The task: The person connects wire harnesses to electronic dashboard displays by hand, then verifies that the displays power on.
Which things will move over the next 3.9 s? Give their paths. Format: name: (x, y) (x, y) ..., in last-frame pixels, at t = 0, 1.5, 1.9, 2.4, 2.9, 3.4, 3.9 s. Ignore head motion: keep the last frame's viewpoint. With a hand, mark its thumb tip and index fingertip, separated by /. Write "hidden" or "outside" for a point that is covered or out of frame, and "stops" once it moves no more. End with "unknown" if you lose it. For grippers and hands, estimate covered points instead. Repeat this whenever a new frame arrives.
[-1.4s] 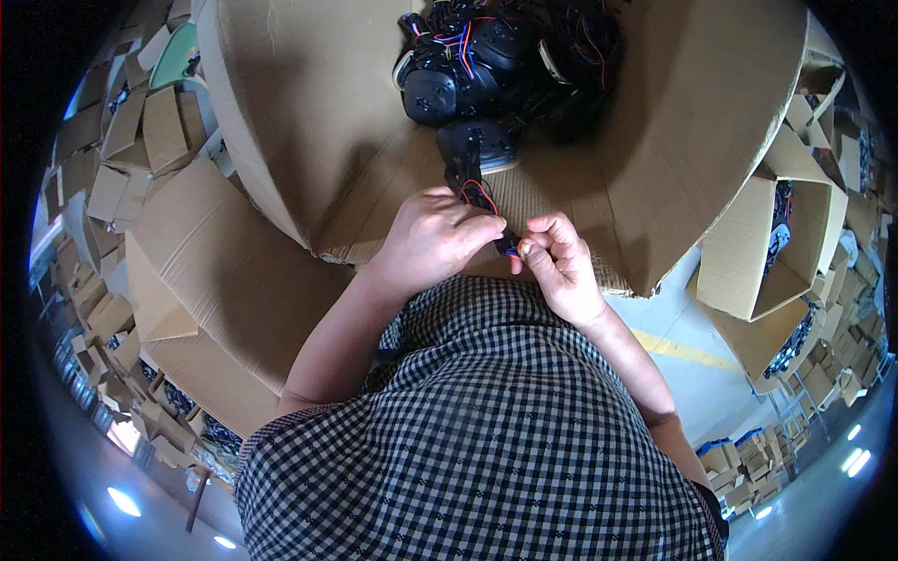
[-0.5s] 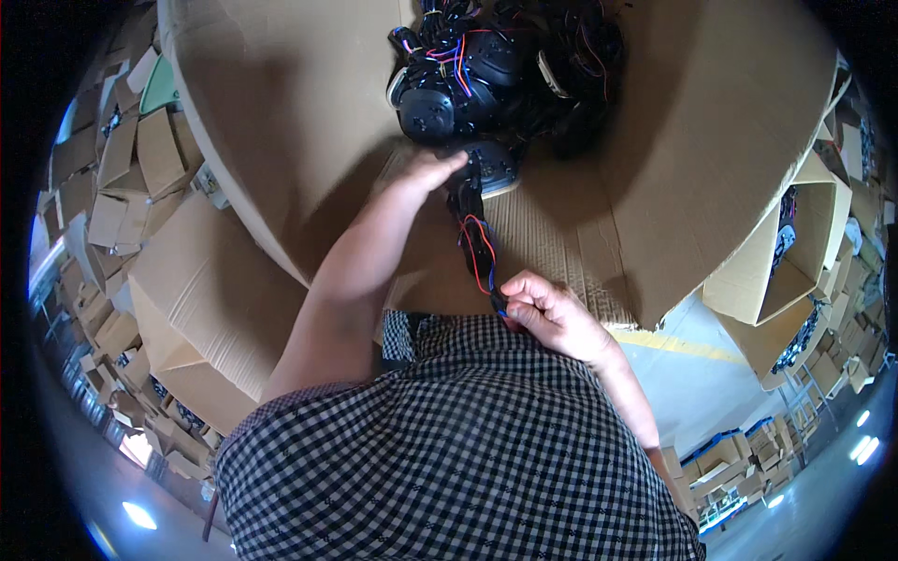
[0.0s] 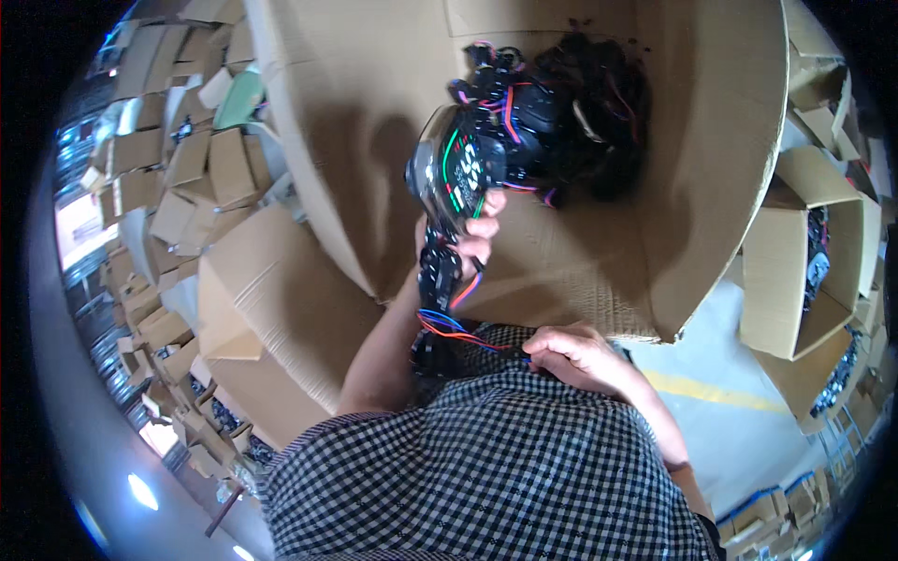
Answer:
black dashboard display with bundled wires: (480, 155) (480, 155) (481, 164) (525, 197) (529, 208) stops
test wire harness with black connectors: (528, 359) (578, 284) (574, 287) (570, 299) (577, 321) (584, 322) (576, 326)
left hand: (440, 193)/(495, 190) (510, 171)/(512, 169) (533, 219)/(527, 214) (537, 303)/(548, 286) (559, 326)/(566, 309) (569, 332)/(574, 313) (566, 336)/(571, 316)
right hand: (535, 362)/(529, 350) (591, 286)/(588, 282) (584, 291)/(583, 285) (580, 304)/(581, 288) (587, 314)/(591, 308) (596, 316)/(601, 310) (585, 319)/(589, 318)

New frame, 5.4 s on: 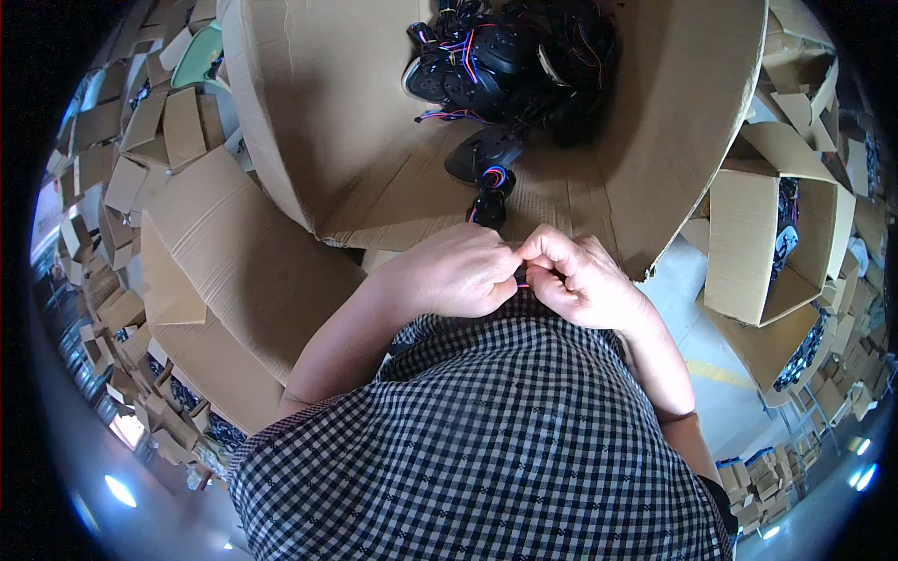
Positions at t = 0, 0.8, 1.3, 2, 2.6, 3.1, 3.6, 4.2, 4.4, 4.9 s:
black dashboard display with bundled wires: (483, 154) (418, 186) (434, 195) (486, 166) (463, 164) (464, 132) (510, 136) (516, 142) (513, 147) (497, 146)
test wire harness with black connectors: (522, 278) (542, 254) (539, 266) (535, 284) (522, 287) (511, 289) (547, 293) (556, 277) (544, 274) (530, 275)
left hand: (496, 283)/(484, 278) (524, 257)/(523, 240) (502, 233)/(513, 221) (521, 292)/(519, 274) (542, 294)/(542, 278) (199, 269)/(174, 271) (417, 264)/(435, 258) (500, 274)/(512, 250) (511, 282)/(529, 256) (508, 283)/(523, 262)
right hand: (540, 278)/(531, 259) (565, 253)/(562, 246) (566, 238)/(565, 227) (549, 282)/(538, 266) (560, 281)/(550, 279) (514, 310)/(497, 294) (555, 300)/(543, 280) (571, 285)/(560, 253) (557, 277)/(549, 250) (543, 279)/(537, 255)

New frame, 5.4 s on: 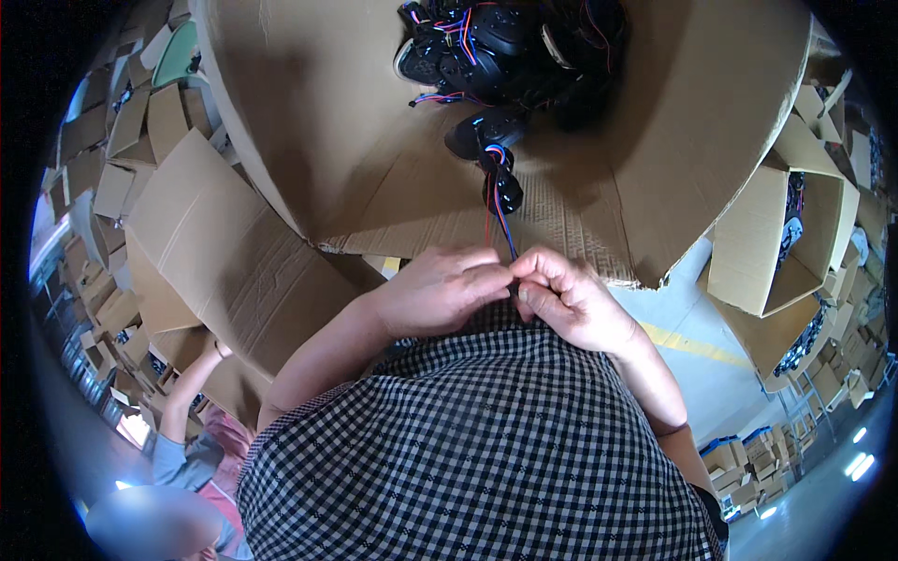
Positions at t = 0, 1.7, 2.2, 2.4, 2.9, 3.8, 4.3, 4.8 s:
black dashboard display with bundled wires: (485, 133) (124, 177) hidden hidden hidden hidden hidden hidden
black dashboard display with bundled wires: hidden hidden (483, 76) (483, 76) (483, 76) (514, 176) (474, 115) (461, 134)
test wire harness with black connectors: (515, 286) (546, 274) (518, 258) (528, 271) (553, 302) (585, 294) (600, 273) (557, 286)
left hand: (499, 302)/(496, 293) (121, 188)/(135, 153) outside (440, 48)/(442, 49) (430, 118)/(429, 104) (496, 411)/(511, 397) (514, 276)/(513, 257) (523, 267)/(531, 244)
right hand: (524, 292)/(513, 279) (557, 262)/(547, 248) (539, 258)/(528, 240) (549, 276)/(541, 256) (571, 314)/(562, 298) (613, 321)/(609, 292) (604, 303)/(630, 243) (566, 300)/(593, 242)

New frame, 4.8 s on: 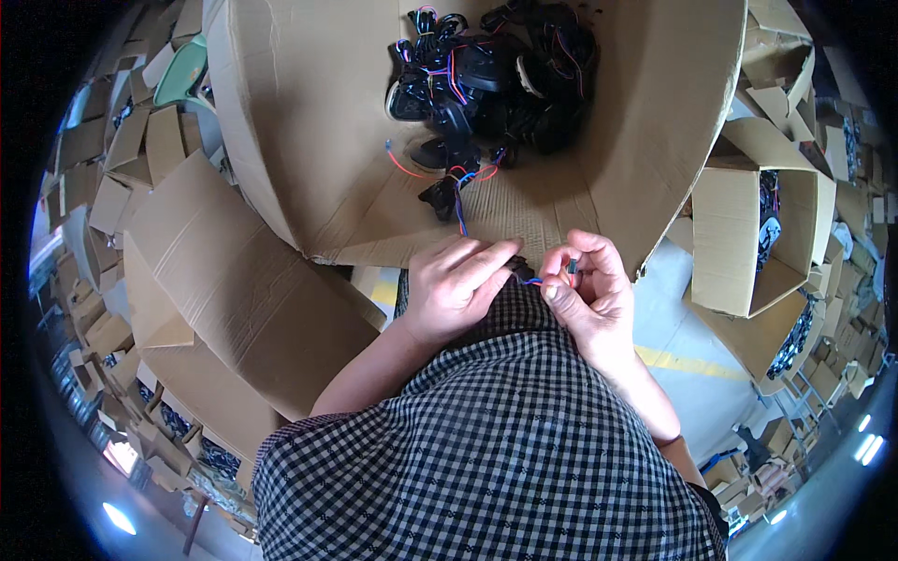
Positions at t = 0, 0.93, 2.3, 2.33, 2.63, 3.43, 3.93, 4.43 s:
black dashboard display with bundled wires: (443, 149) (430, 154) (422, 139) (424, 136) (439, 141) (423, 132) (434, 134) (491, 159)
test wire harness with black connectors: (536, 278) (528, 270) (504, 272) (505, 267) (496, 242) (503, 253) (540, 285) (537, 290)
left hand: (505, 269)/(510, 244) (486, 265)/(501, 239) (449, 150)/(445, 150) (454, 156)/(447, 151) (453, 187)/(461, 179) (386, 209)/(382, 202) (437, 218)/(443, 204) (523, 289)/(522, 264)
right hand: (546, 291)/(567, 234) (525, 278)/(536, 264) (523, 274)/(511, 254) (532, 263)/(516, 240) (516, 220)/(505, 204) (514, 230)/(510, 227) (571, 282)/(557, 257) (552, 273)/(552, 273)

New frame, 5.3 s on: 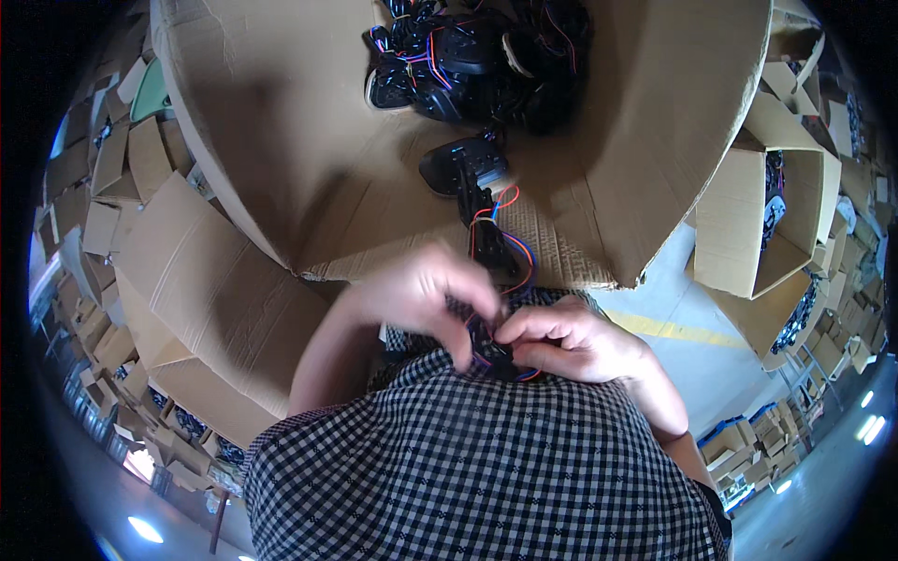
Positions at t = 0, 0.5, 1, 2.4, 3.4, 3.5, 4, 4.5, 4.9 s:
black dashboard display with bundled wires: (463, 165) (467, 168) (406, 166) hidden hidden hidden hidden hidden hidden
black dashboard display with bundled wires: (467, 48) (467, 48) (467, 48) (467, 48) (454, 72) (444, 110) (461, 154) (467, 164) (472, 164)
test wire harness with black connectors: (505, 360) (482, 343) (511, 316) (545, 237) (548, 234) (547, 242) (513, 288) (520, 285) (514, 295)
left hand: (481, 328)/(490, 296) (463, 197)/(461, 171) (356, 224)/(402, 195) (385, 29)/(389, 22) (463, 140)/(466, 136) (475, 194)/(482, 181) (465, 289)/(469, 268) (486, 294)/(495, 274) (484, 303)/(494, 282)
right hand: (520, 350)/(504, 340) (487, 333)/(470, 326) (522, 333)/(512, 313) (555, 233)/(553, 224) (566, 241)/(561, 222) (569, 252)/(565, 226) (526, 292)/(521, 270) (530, 289)/(529, 272) (525, 294)/(521, 280)

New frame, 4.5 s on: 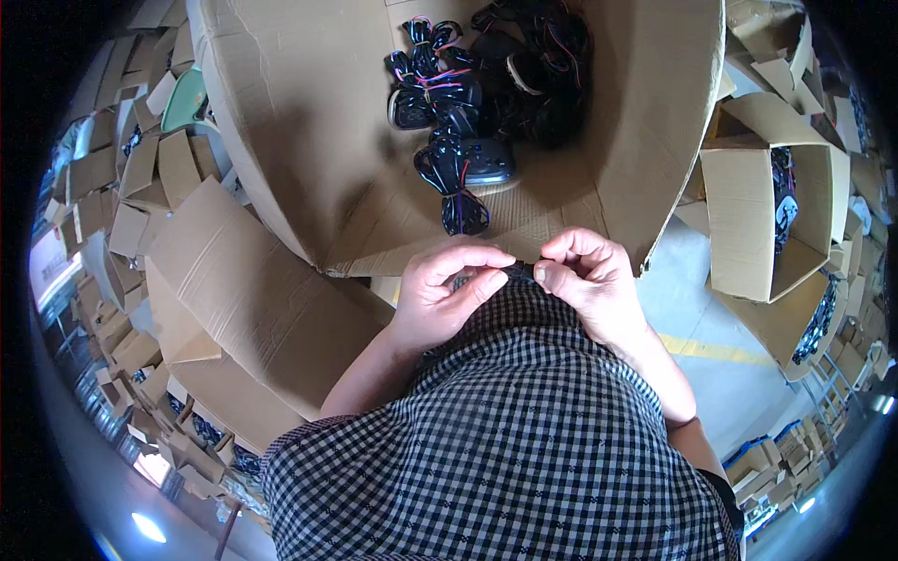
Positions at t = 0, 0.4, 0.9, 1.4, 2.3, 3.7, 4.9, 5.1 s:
black dashboard display with bundled wires: (480, 161) (485, 161) (482, 159) (478, 161) (460, 158) (440, 153) stops
test wire harness with black connectors: (529, 271) (525, 281) (521, 282) (488, 328) (508, 266) stops
left hand: (498, 279)/(506, 260) (497, 289)/(506, 270) (494, 303)/(489, 263) (462, 165)/(450, 141) (472, 255)/(483, 238) (487, 264)/(492, 252) stops
right hand: (538, 274)/(538, 259) (534, 279)/(530, 266) (510, 295)/(505, 276) (474, 339)/(467, 326) (516, 274)/(508, 257) (507, 272)/(506, 248) (506, 260)/(507, 255) (506, 258)/(505, 254)

